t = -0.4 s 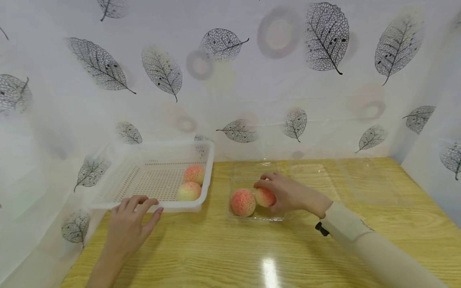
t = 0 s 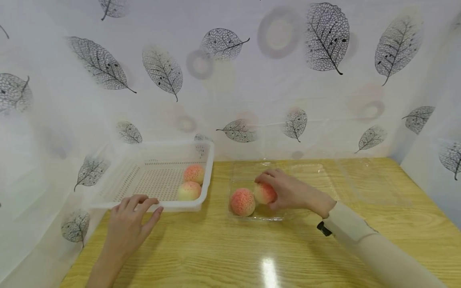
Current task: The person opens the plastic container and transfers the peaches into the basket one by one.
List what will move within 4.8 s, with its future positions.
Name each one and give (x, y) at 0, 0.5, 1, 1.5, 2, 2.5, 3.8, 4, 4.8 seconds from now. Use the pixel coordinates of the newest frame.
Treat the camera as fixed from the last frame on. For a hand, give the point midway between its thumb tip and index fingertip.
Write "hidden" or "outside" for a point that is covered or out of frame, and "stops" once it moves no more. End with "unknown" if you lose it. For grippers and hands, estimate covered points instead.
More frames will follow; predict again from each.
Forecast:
pink and yellow peach: (265, 193) (265, 191) (262, 188) (255, 181) (240, 175) (225, 168) (197, 174) (193, 176) (172, 178)
right hand: (263, 195) (263, 194) (259, 191) (252, 184) (237, 178) (221, 172) (194, 177) (189, 178) (169, 180)

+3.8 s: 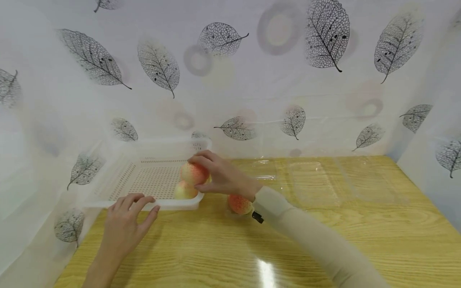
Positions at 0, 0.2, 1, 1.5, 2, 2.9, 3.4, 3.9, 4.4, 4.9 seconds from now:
pink and yellow peach: (194, 173) (191, 174) (169, 177) (165, 180) (160, 189) (163, 193) (167, 192) stops
right hand: (192, 175) (186, 177) (165, 179) (160, 181) (153, 192) (159, 193) (164, 189) (175, 183) (187, 181) (198, 182)

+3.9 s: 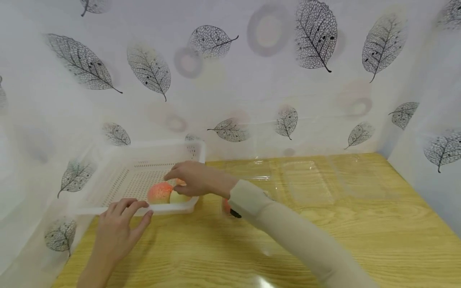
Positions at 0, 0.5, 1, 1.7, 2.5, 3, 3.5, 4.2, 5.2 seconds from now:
pink and yellow peach: (231, 206) (231, 206) (231, 206) (231, 206) (234, 205) (241, 206) (246, 202) (245, 202) (236, 187)
right hand: (168, 186) (180, 185) (192, 185) (209, 190) (231, 205) (239, 206) (240, 203) (240, 203) (234, 190)

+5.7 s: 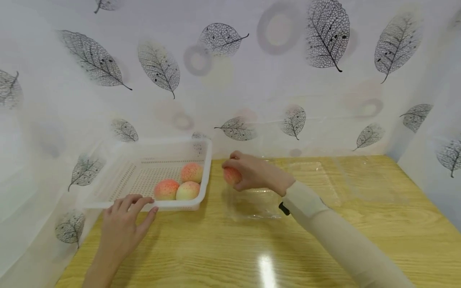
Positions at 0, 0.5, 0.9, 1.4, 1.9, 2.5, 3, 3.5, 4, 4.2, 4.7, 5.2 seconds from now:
pink and yellow peach: (233, 175) (218, 164) (211, 161) (201, 159) (190, 159) (174, 167) (171, 167) (170, 166) (170, 167) (171, 175) stops
right hand: (229, 178) (213, 167) (206, 164) (196, 163) (184, 162) (169, 169) (165, 171) (163, 169) (162, 168) (164, 173) (164, 177) (166, 177)

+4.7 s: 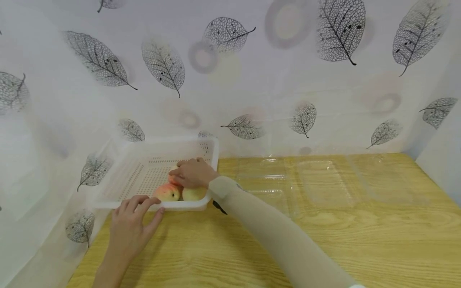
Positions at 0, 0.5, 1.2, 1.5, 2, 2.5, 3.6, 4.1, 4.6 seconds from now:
right hand: (170, 177) (172, 177) (190, 194) (195, 201) (211, 208) (247, 206) (274, 226) (274, 223) (307, 203)

